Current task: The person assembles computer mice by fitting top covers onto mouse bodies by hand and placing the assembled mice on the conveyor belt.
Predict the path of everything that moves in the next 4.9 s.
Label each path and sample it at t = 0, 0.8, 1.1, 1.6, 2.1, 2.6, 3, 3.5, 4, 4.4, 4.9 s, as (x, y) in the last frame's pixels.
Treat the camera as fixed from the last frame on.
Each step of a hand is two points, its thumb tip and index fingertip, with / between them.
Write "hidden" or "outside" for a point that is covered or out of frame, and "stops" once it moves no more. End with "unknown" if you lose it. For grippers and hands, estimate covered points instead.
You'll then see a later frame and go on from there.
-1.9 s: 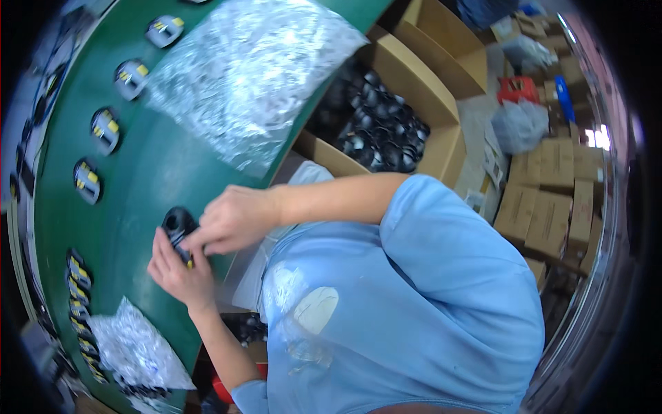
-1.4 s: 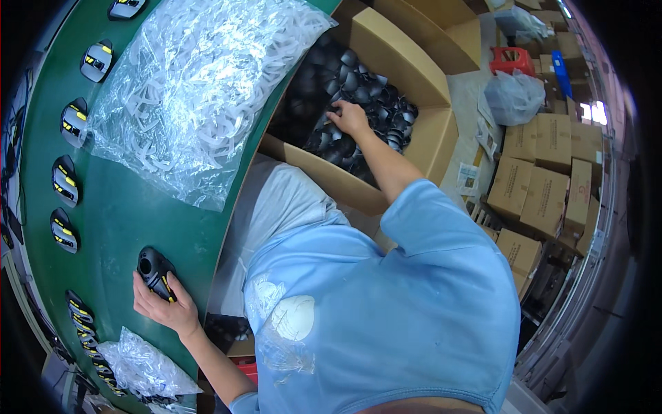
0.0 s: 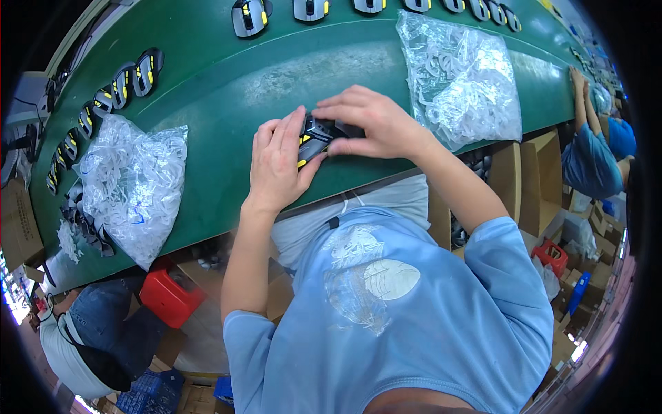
grey and yellow computer mouse: (313, 140) (322, 141) (323, 142) (323, 143) (320, 144) (319, 142) (307, 131) (226, 17) (211, 22) (194, 35) (194, 35)
rounded grey mouse cover: (346, 129) (337, 132) (334, 133) (334, 128) (338, 128) (340, 126) (315, 118) (218, 18) (209, 21) (203, 25) (203, 25)
left hand: (318, 154)/(302, 107) (318, 155)/(304, 106) (320, 158)/(309, 109) (339, 145)/(319, 111) (342, 145)/(328, 114) (342, 140)/(330, 109) (313, 133)/(300, 107) (237, 29)/(205, 16) (220, 55)/(194, 33) (193, 55)/(155, 50) (156, 78)/(128, 81)
right hand: (336, 148)/(319, 113) (338, 148)/(322, 118) (347, 143)/(331, 118) (348, 135)/(334, 113) (336, 129)/(362, 123) (334, 124)/(354, 113) (383, 130)/(379, 136) (424, 75)/(428, 66) (430, 83)/(433, 76) (434, 87)/(437, 80) (439, 84)/(441, 81)

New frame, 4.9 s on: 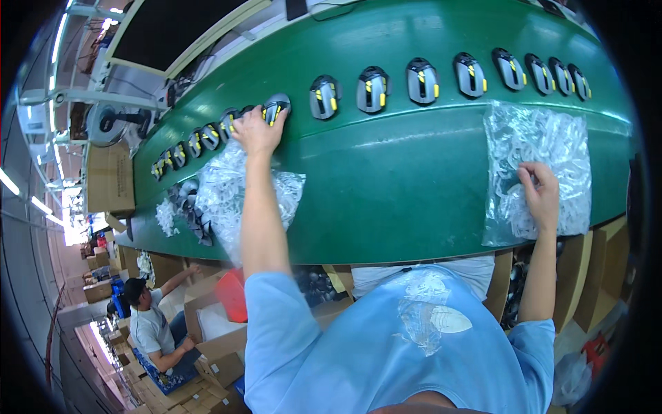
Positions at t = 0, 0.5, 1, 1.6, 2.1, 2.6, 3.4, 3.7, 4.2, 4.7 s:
grey and yellow computer mouse: (274, 111) (427, 226) (431, 221) (300, 124) (261, 110) stops
grey and yellow computer mouse: (372, 90) (372, 90) (372, 90) (372, 90) (359, 90) (404, 205) (401, 206) (401, 206) (389, 199) (379, 194)
small translucent plastic strip: hidden hidden hidden hidden (535, 179) (460, 186) (413, 199) (411, 200) hidden hidden
left hand: (282, 114)/(255, 108) (426, 235)/(427, 203) (438, 233)/(437, 201) (314, 130)/(284, 116) (370, 99)/(344, 71) (399, 216)/(403, 181) (401, 217)/(409, 187) (401, 218)/(408, 189) (387, 208)/(390, 185) (377, 205)/(384, 183)
right hand: (520, 171)/(523, 168) (434, 213)/(457, 212) (443, 218)/(467, 220) (459, 241)/(461, 244) (525, 173)/(526, 169) (468, 197)/(469, 193) (422, 207)/(419, 189) (420, 213)/(414, 192) (405, 218)/(406, 195) (500, 257)/(502, 256)

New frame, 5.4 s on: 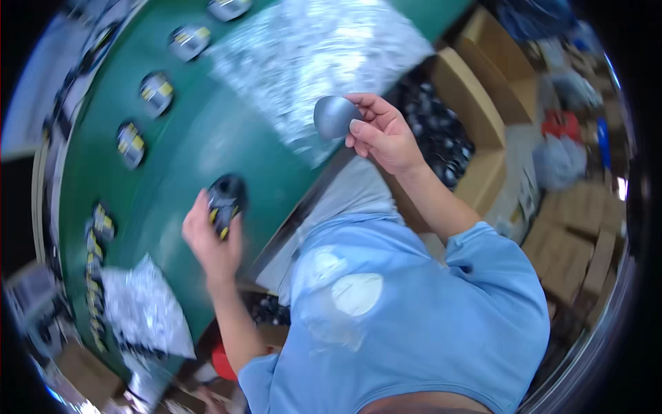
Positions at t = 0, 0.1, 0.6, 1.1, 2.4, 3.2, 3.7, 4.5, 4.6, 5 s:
grey and yellow computer mouse: (224, 204) (231, 202) (228, 208) (225, 209) (229, 205) (230, 203) (235, 200) (240, 199) stops
rounded grey mouse cover: (336, 117) (272, 146) (230, 188) (241, 190) (241, 186) (235, 190) (242, 188) (248, 183) stops
left hand: (231, 218)/(203, 194) (243, 212)/(214, 191) (245, 211)/(213, 188) (241, 216)/(209, 187) (242, 212)/(207, 187) (256, 206)/(214, 181) (257, 191)/(225, 176) stops
right hand: (356, 121)/(347, 108) (292, 145)/(282, 139) (246, 173)/(238, 163) (252, 201)/(223, 184) (260, 193)/(227, 177) (251, 186)/(233, 175) (241, 189)/(242, 168) (239, 191)/(247, 167) (246, 188)/(253, 163) (238, 187)/(264, 172)

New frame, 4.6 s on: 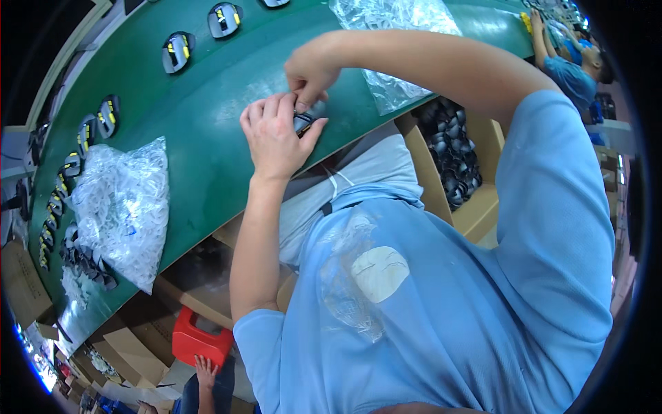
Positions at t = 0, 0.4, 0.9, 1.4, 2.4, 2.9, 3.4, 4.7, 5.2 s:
grey and yellow computer mouse: (304, 117) (301, 111) (301, 110) (216, 93) (119, 92) stops
grey and yellow computer mouse: (177, 52) (177, 52) (177, 52) (177, 52) (275, 108) (289, 91) (289, 91) (271, 105) (261, 99)
rounded grey mouse cover: (316, 109) (312, 103) (306, 102) (225, 82) (109, 92) stops
small translucent plastic strip: hidden hidden hidden hidden hidden (293, 92) (306, 141) hidden hidden
left hand: (319, 120)/(296, 94) (321, 119)/(296, 93) (332, 121)/(309, 93) (245, 99)/(219, 80) (275, 124)/(255, 93) (298, 100)/(296, 92) (305, 141)/(299, 144) (278, 120)/(257, 88) (267, 113)/(242, 82)
right hand: (305, 113)/(319, 97) (303, 106)/(330, 106) (318, 109)/(344, 104) (339, 131)/(344, 141) (365, 49)/(367, 47) (302, 110)/(300, 102) (320, 141)/(313, 137) (281, 118)/(269, 104) (287, 117)/(276, 100)

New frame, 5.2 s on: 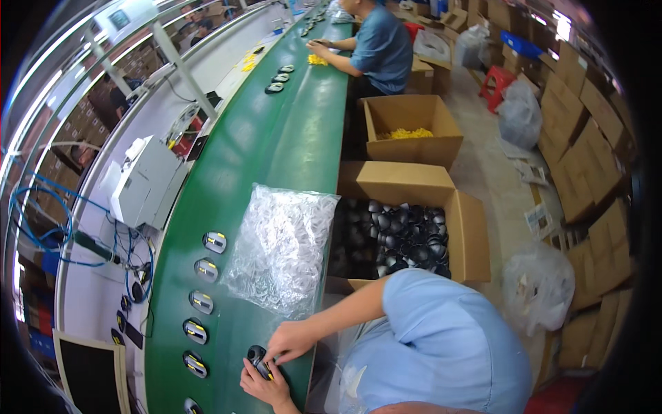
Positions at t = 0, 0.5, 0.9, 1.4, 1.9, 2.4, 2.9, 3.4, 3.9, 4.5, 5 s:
rounded grey mouse cover: hidden hidden hidden hidden (413, 227) (280, 318) (273, 349) (278, 348) (275, 354) (274, 348) (274, 348)
left hand: (272, 361)/(244, 358) (269, 361)/(245, 358) (270, 363)/(245, 361) (278, 362)/(252, 359) (281, 364)/(254, 359) (281, 360)/(254, 353) stops
right hand: (280, 362)/(266, 359) (389, 278)/(386, 271) (395, 245)/(397, 243) (403, 240)/(403, 236) (406, 224)/(404, 223) (272, 305)/(272, 311) (262, 345)/(251, 340) (277, 349)/(267, 340) (280, 351)/(270, 344) (282, 351)/(262, 349) (284, 348)/(262, 347)

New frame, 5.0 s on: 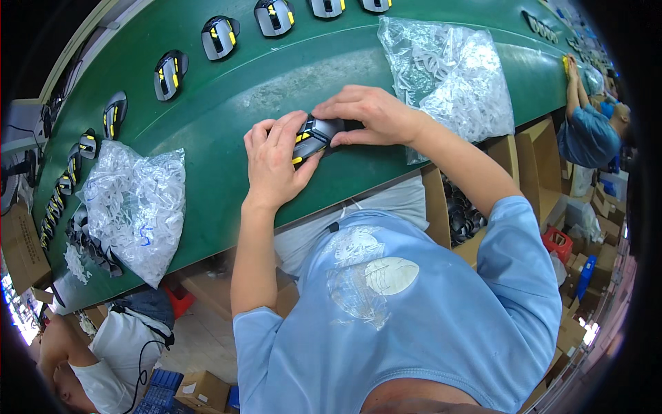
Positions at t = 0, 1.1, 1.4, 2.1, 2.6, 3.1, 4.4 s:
grey and yellow computer mouse: (312, 138) (318, 139) (315, 138) (324, 140) (330, 144) (334, 143) (319, 153)
rounded grey mouse cover: (328, 129) (329, 131) (325, 130) (335, 132) (341, 136) (343, 137) (335, 146)
left hand: (314, 152)/(306, 113) (325, 156)/(312, 117) (336, 149)/(317, 113) (339, 149)/(322, 117) (338, 160)/(326, 123) (342, 158)/(329, 124) (330, 175)/(312, 127)
right hand: (337, 143)/(318, 114) (343, 137)/(332, 119) (340, 133)/(330, 117) (344, 139)/(335, 115) (341, 144)/(363, 135) (336, 144)/(366, 131) (340, 156)/(317, 129)

